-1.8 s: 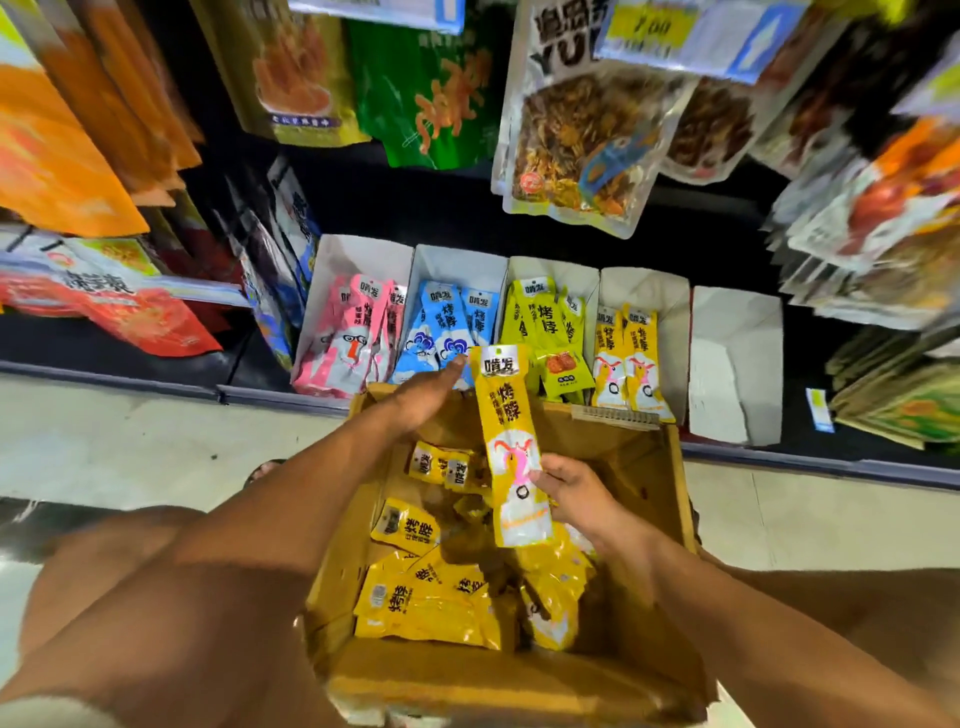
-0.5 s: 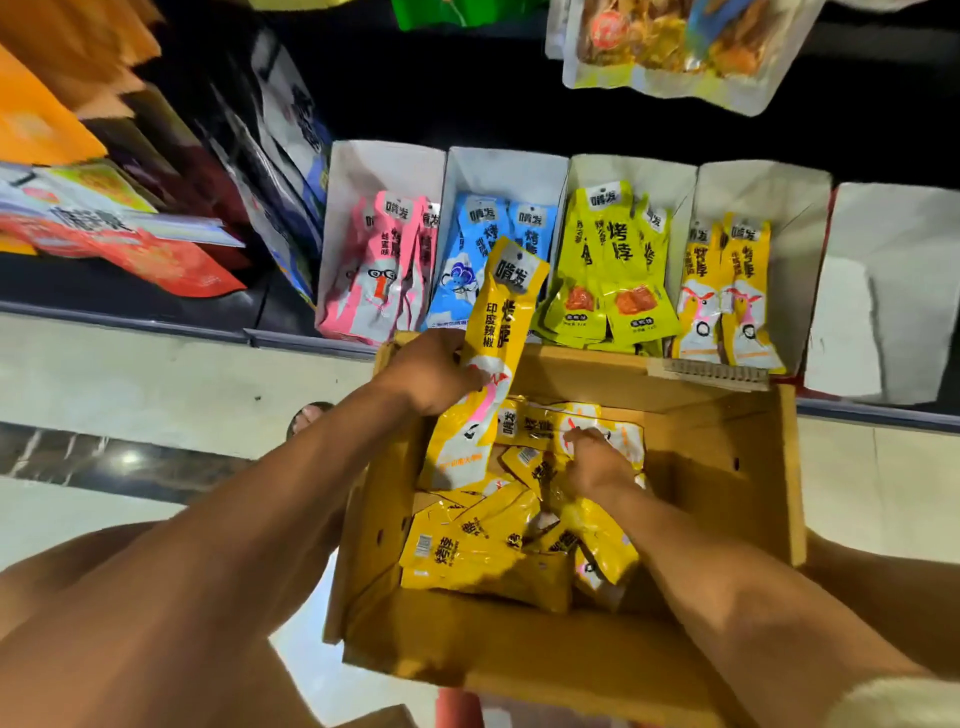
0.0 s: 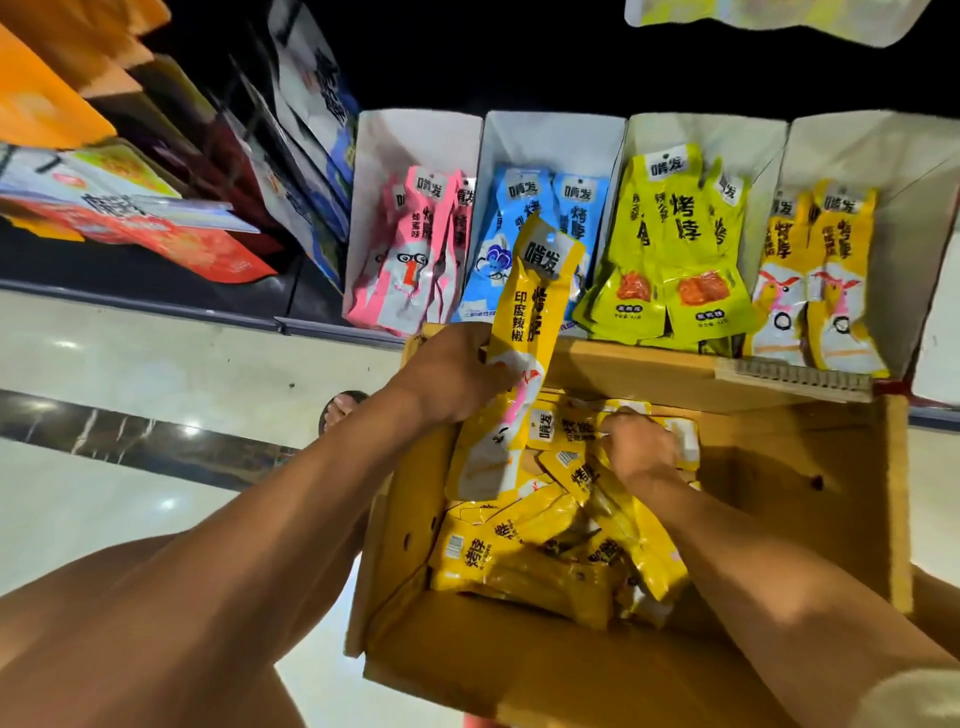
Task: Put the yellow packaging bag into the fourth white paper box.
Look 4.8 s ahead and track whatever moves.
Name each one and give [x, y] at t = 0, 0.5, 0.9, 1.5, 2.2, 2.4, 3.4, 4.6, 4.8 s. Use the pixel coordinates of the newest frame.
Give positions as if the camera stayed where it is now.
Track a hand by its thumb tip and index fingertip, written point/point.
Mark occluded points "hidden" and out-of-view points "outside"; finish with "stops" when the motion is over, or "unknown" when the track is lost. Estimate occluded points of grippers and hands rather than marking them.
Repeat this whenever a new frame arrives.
yellow snack packet: [514, 360] [509, 359] [491, 357] [545, 306] [619, 237] [632, 244] [649, 262] [680, 290] [699, 312]
yellow snack packet: [600, 432] [595, 440] [638, 499] [849, 378] [725, 246] [731, 252] [814, 265] [834, 271] [834, 271]
left hand: [526, 366]/[500, 374] [505, 361]/[490, 374] [506, 361]/[488, 344] [550, 314]/[556, 291] [689, 230]/[683, 193] [703, 235]/[701, 195] [673, 260]/[676, 226] [688, 256]/[697, 241] [708, 276]/[719, 257]
right hand: [620, 448]/[609, 444] [610, 453]/[612, 453] [635, 465]/[635, 470] [882, 332]/[894, 308] [760, 248]/[751, 228] [745, 288]/[740, 284] [834, 294]/[843, 282] [712, 338]/[764, 223] [661, 378]/[727, 258]

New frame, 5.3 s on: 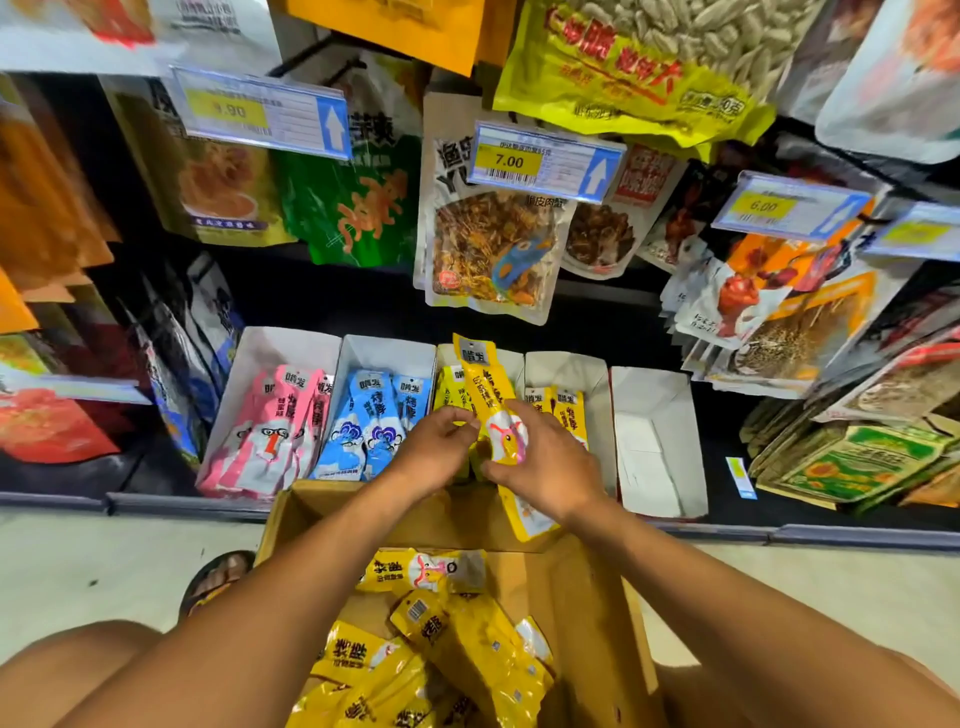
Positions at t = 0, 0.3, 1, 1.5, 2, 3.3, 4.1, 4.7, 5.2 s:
yellow snack packet: [501, 435] [572, 418] [572, 441] [573, 436] stops
yellow snack packet: hidden hidden hidden hidden [438, 641] [438, 641] [431, 654] [415, 638] [314, 722]
left hand: [478, 421]/[480, 419] [458, 489]/[456, 449] [454, 538]/[445, 478] [447, 537]/[444, 480] [444, 597]/[440, 525] outside/[360, 723] outside outside/[346, 691] [334, 711]/[310, 722]
right hand: [483, 462]/[510, 399] [553, 433]/[578, 401] [554, 444]/[573, 427] [558, 444]/[578, 425] [547, 525]/[552, 471] [468, 714]/[472, 643] [449, 703]/[469, 668] [443, 651]/[443, 659] [353, 713]/[348, 701]

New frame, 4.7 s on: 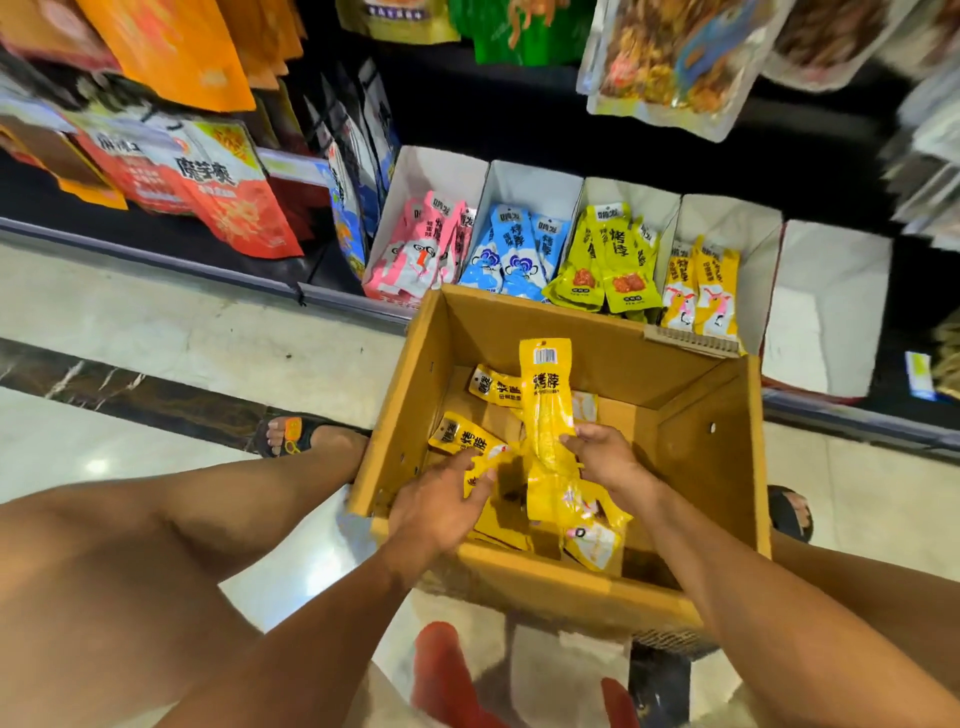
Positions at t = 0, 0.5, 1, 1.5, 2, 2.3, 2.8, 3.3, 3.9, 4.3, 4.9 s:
yellow snack packet: [547, 408] [468, 436] [451, 397] [449, 388] [450, 392] [461, 397] [526, 274] [572, 236] [575, 243] stops
yellow snack packet: [507, 390] [507, 390] [507, 390] [535, 393] [537, 408] [557, 406] [632, 262] [619, 259] [680, 272] [718, 260] [721, 252]
left hand: [491, 468]/[480, 447] [475, 447]/[456, 453] [455, 445]/[435, 443] [452, 438]/[430, 435] [453, 439]/[433, 437] [464, 436]/[447, 429] [531, 282]/[534, 266] [603, 258]/[592, 234] [588, 246]/[580, 234] [588, 252]/[579, 224] [579, 198]/[593, 240]
right hand: [562, 441]/[562, 444] [487, 458]/[484, 448] [561, 448]/[557, 435] [533, 439]/[532, 425] [536, 426]/[540, 411] [551, 412]/[555, 406] [658, 282]/[667, 239] [630, 276]/[638, 252] [675, 251]/[658, 249] [675, 260]/[645, 271] [676, 236]/[656, 262]

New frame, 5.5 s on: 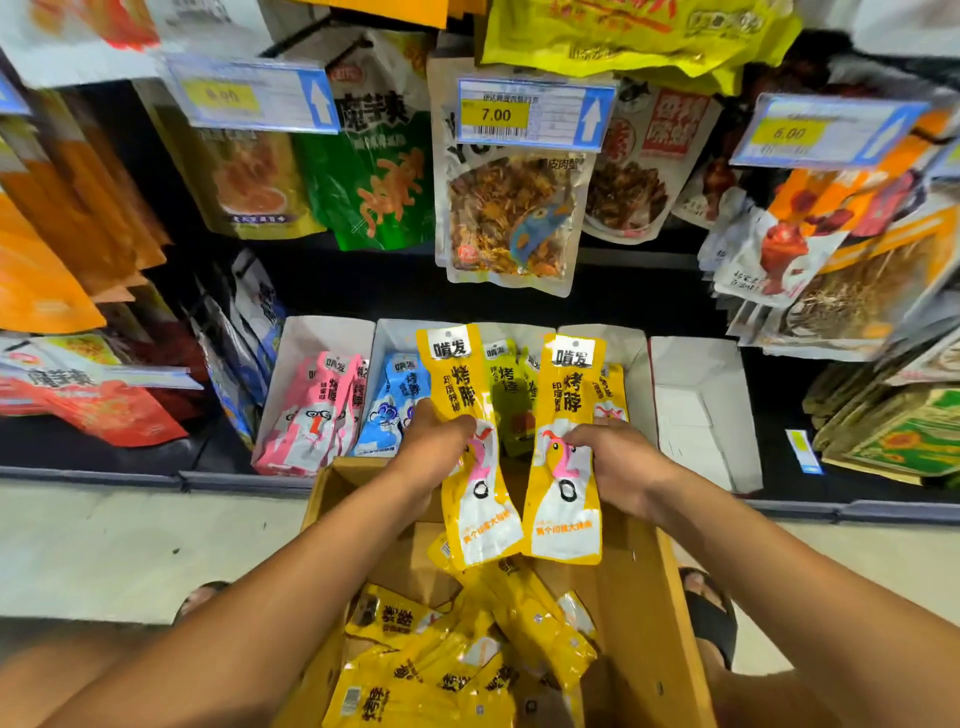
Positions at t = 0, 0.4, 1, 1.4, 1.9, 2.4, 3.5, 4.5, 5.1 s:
yellow snack packet: [470, 444] [481, 430] [481, 431] [482, 432] [503, 424] [511, 420] [614, 411] stops
yellow snack packet: [566, 447] [619, 397] [580, 410] stops
left hand: [476, 423]/[463, 419] [483, 417]/[488, 415] [483, 421]/[490, 415] [482, 420]/[488, 411] [504, 410]/[492, 400] [518, 413]/[504, 398] [491, 491]/[481, 443] [488, 500]/[480, 444] [486, 499]/[484, 442]
right hand: [561, 439]/[551, 436] [625, 397]/[638, 392] [584, 407]/[591, 398] [578, 411]/[598, 396] [553, 407]/[565, 347] [505, 464]/[520, 393] [597, 413]/[611, 402] [603, 424]/[602, 414] [592, 420]/[602, 395]

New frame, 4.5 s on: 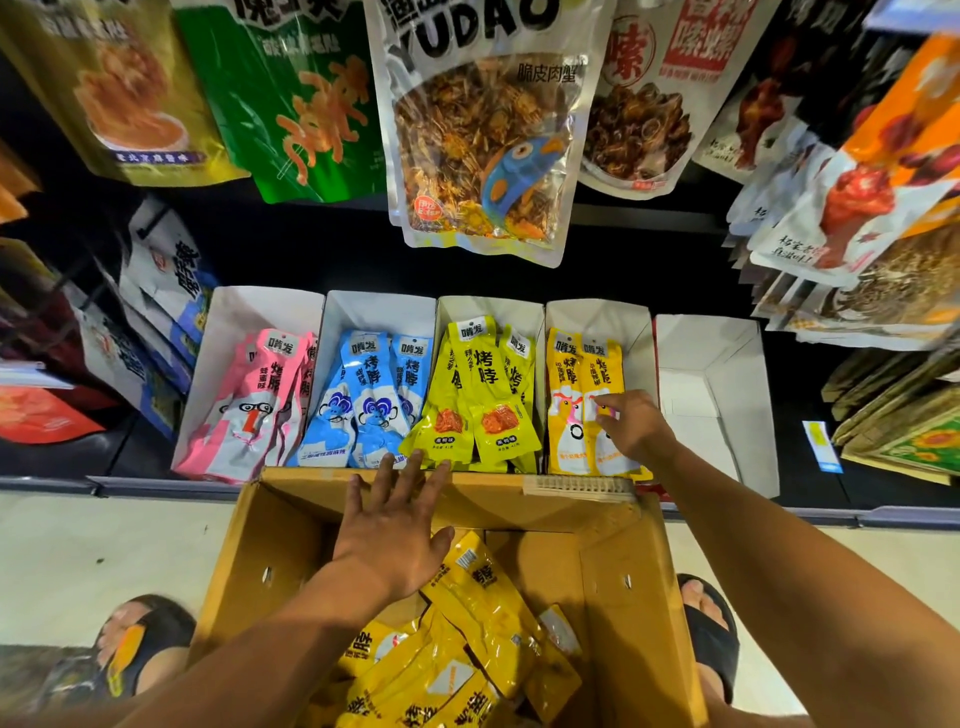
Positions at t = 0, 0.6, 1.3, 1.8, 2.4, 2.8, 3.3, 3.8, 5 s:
yellow snack packet: hidden hidden hidden outside outside outside [389, 669] outside [144, 714]
left hand: [454, 523]/[445, 453] [450, 524]/[449, 451] outside/[353, 642] outside outside outside outside outside [165, 680]/[154, 686]
right hand: [597, 419]/[596, 407] [583, 419]/[596, 387] [515, 606]/[526, 548] outside/[445, 683] outside outside/[419, 726] [436, 698]/[437, 684] outside [412, 716]/[396, 662]

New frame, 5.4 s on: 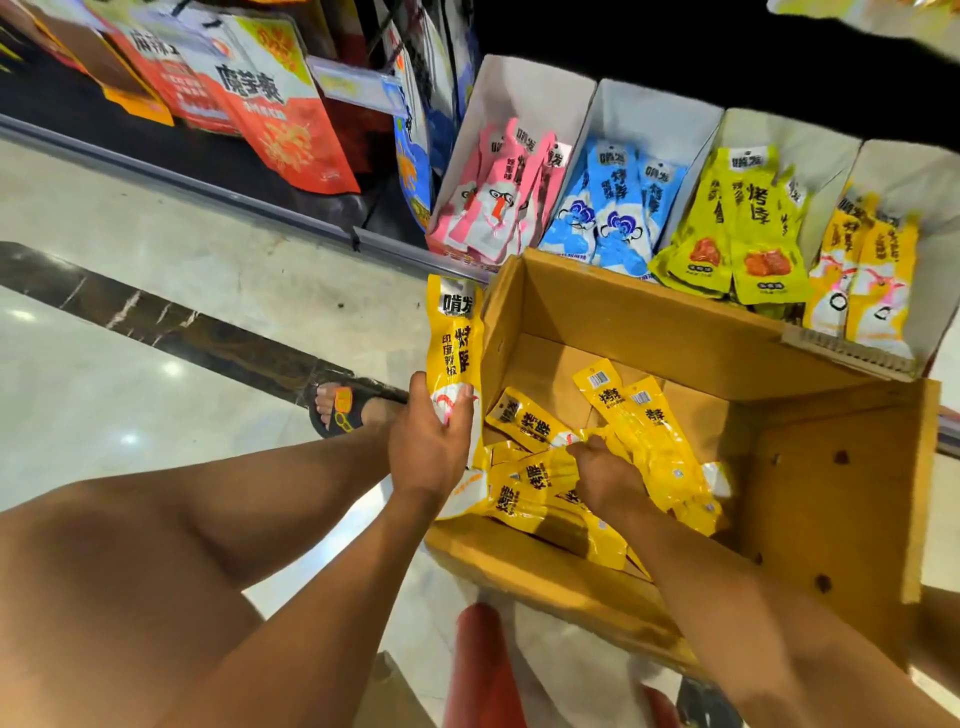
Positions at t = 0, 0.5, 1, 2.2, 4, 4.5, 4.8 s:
yellow snack packet: [456, 390] [456, 391] [459, 401] [800, 219] [823, 220] [805, 219] [791, 205]
yellow snack packet: [555, 470] [601, 457] [585, 435] [922, 245] [939, 232] [902, 245] [889, 250]
left hand: [466, 381]/[446, 377] [466, 382]/[446, 378] [469, 382]/[452, 388] [834, 229]/[816, 203] [834, 208]/[830, 208] [796, 202]/[804, 198] [773, 198]/[789, 196]
right hand: [593, 484]/[576, 448] [588, 473]/[581, 465] [611, 448]/[616, 445] [905, 241]/[933, 215] [931, 274]/[919, 274] unknown

